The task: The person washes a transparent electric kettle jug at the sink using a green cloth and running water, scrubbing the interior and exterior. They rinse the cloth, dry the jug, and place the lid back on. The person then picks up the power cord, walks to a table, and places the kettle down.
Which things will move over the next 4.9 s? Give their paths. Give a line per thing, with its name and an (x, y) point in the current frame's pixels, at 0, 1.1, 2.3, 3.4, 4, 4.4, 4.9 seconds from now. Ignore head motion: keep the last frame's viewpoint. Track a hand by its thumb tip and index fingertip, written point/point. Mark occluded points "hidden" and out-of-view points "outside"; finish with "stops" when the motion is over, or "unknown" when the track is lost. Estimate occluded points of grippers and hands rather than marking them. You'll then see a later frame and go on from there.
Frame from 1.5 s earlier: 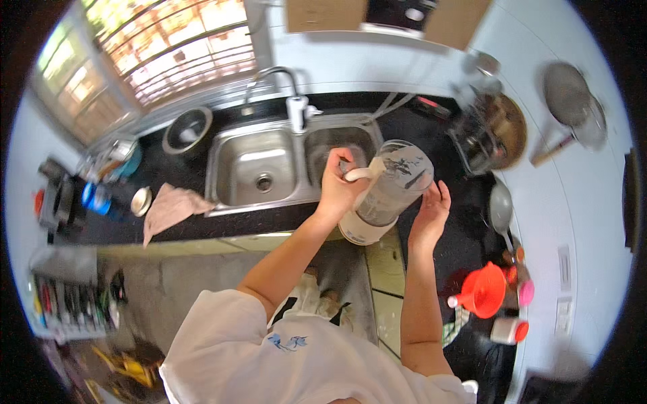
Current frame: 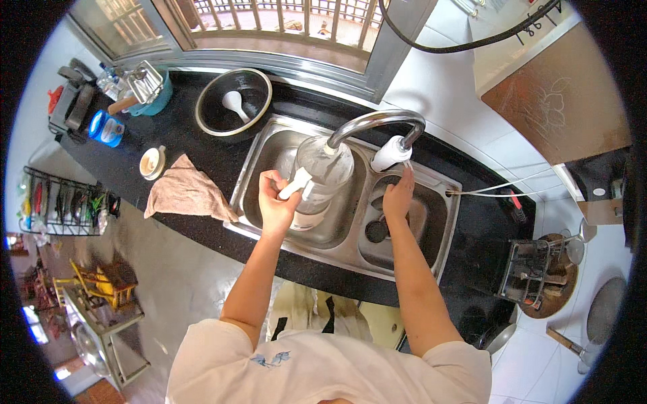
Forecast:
transparent electric kettle jug with white base and handle: (317, 182) (302, 202) (320, 205) (308, 196) (296, 183) (299, 183) (304, 201)
left hand: (297, 194)/(282, 181) (309, 182)/(286, 159) (315, 180)/(306, 162) (307, 177)/(292, 155) (315, 201)/(286, 169) (311, 198)/(283, 170) (299, 180)/(288, 159)
right hand: (392, 184)/(408, 169) (337, 149)/(327, 144) (342, 186)/(346, 158) (356, 161)/(334, 150) (342, 140)/(311, 137) (332, 143)/(310, 140) (342, 161)/(323, 155)

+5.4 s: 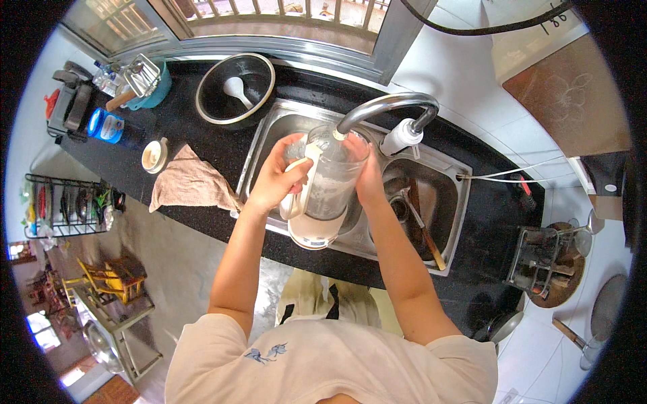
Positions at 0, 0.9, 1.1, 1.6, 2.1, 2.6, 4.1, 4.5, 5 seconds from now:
transparent electric kettle jug with white base and handle: (327, 186) (328, 186) (328, 187) (327, 188) (328, 190) (325, 191) (314, 244) (315, 225) (308, 244)
green and white striped cloth: hidden hidden hidden hidden hidden hidden (408, 392) (413, 377) (420, 329)
left hand: (310, 164)/(304, 137) (310, 159)/(299, 150) (310, 164)/(305, 174) (297, 145)/(301, 154) (301, 153)/(301, 169) (310, 180)/(307, 191) (282, 244)/(281, 248) (282, 233)/(285, 222) (288, 247)/(286, 256)
right hand: (371, 144)/(347, 134) (345, 171)/(332, 169) (351, 174)/(336, 176) (357, 193)/(340, 190) (352, 189)/(335, 188) (348, 179)/(340, 176) (398, 360)/(408, 364) (400, 369)/(408, 374) (416, 319)/(429, 313)

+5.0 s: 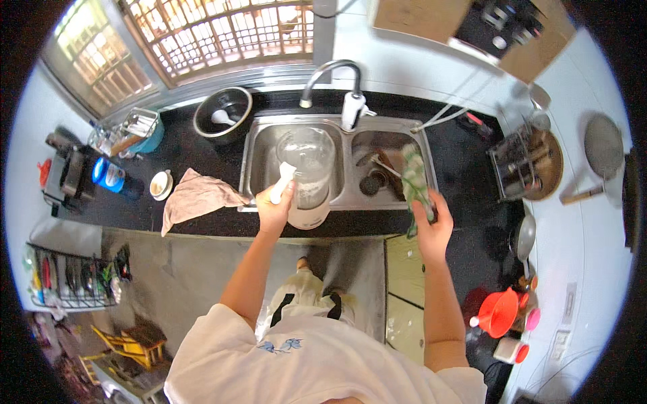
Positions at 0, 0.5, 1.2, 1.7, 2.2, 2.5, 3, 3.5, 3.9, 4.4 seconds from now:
transparent electric kettle jug with white base and handle: (306, 177) (261, 170) (262, 183) (257, 175) (260, 172) (260, 172) (263, 174) (253, 182) stops
green and white striped cloth: (416, 187) (242, 152) (252, 169) (259, 180) (264, 163) (266, 173) (278, 188) (251, 157) (250, 183) (234, 159)
left hand: (292, 184)/(292, 195) (256, 189)/(255, 200) (252, 180)/(255, 188) (251, 180)/(255, 179) (252, 171)/(256, 171) (250, 173)/(256, 174) (257, 178)/(261, 179) (285, 178)/(278, 191) (285, 181)/(277, 192) (281, 177)/(275, 189)
right hand: (416, 205)/(423, 194) (266, 163)/(259, 153) (273, 186)/(269, 188) (260, 174)/(259, 184) (274, 153)/(276, 155) (275, 162)/(275, 165) (283, 180)/(277, 183) (259, 147)/(258, 143) (273, 158)/(277, 166) (237, 126)/(237, 136)

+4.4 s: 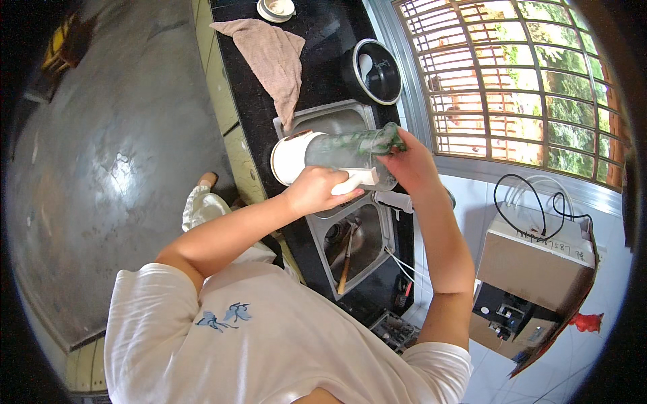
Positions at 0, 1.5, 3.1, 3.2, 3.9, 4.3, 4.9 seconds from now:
transparent electric kettle jug with white base and handle: (334, 159) (344, 157) (345, 156) (343, 155) (334, 160) (343, 163) (344, 167)
green and white striped cloth: (372, 142) hidden hidden hidden hidden hidden (318, 192)
left hand: (357, 194)/(340, 187) (342, 188)/(326, 183) (335, 186)/(324, 184) (334, 186)/(323, 184) (339, 201)/(319, 193) (330, 199)/(317, 192) (323, 193)/(311, 187)
right hand: (400, 130)/(386, 127) (339, 178)/(326, 172) (309, 169)/(302, 166) (309, 167)/(302, 167) (354, 200)/(338, 188) (326, 180)/(322, 176) (298, 174)/(293, 179)

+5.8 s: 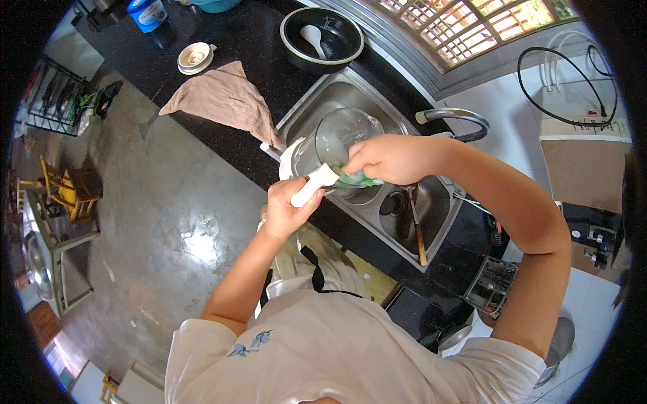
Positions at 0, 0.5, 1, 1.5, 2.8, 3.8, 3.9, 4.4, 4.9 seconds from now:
transparent electric kettle jug with white base and handle: (333, 154) (337, 151) (331, 152) (328, 155) (317, 161) (323, 157) (323, 159) (322, 158) (328, 162)
green and white striped cloth: (356, 179) (341, 120) hidden hidden hidden hidden hidden (321, 144) (331, 162)
left hand: (323, 190)/(308, 193) (324, 184)/(312, 187) (323, 184)/(309, 189) (328, 189)/(314, 194) (329, 200)/(310, 202) (315, 196)/(304, 200) (318, 198)/(302, 203) (313, 195)/(304, 199) (309, 194)/(300, 196)
right hand: (364, 174)/(349, 180) (375, 133)/(371, 128) (350, 172)/(352, 169) (311, 169)/(306, 171) (355, 180)/(341, 180) (340, 160)/(332, 155) (336, 167)/(326, 160) (347, 164)/(347, 163) (334, 182)/(338, 180)

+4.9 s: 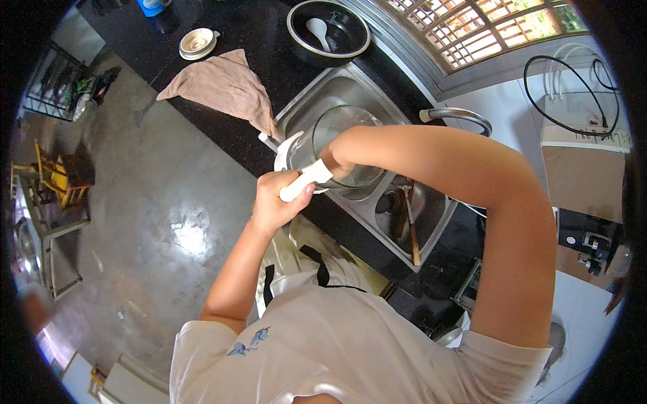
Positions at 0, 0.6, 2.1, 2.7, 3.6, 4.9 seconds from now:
transparent electric kettle jug with white base and handle: (330, 154) (330, 155) (322, 156) (323, 152) (314, 154) (320, 146)
green and white striped cloth: (331, 155) (342, 178) (316, 159) (324, 144) (320, 129) (339, 140)
left hand: (309, 185)/(299, 187) (309, 187)/(297, 190) (356, 209)/(348, 190) (363, 199)/(356, 183) (290, 176)/(285, 176) (286, 172)/(285, 169)
right hand: (333, 175)/(336, 174) (309, 181)/(307, 181) (321, 150)/(311, 148) (333, 128)/(325, 128) (339, 157)/(335, 159) (374, 149)/(367, 144)

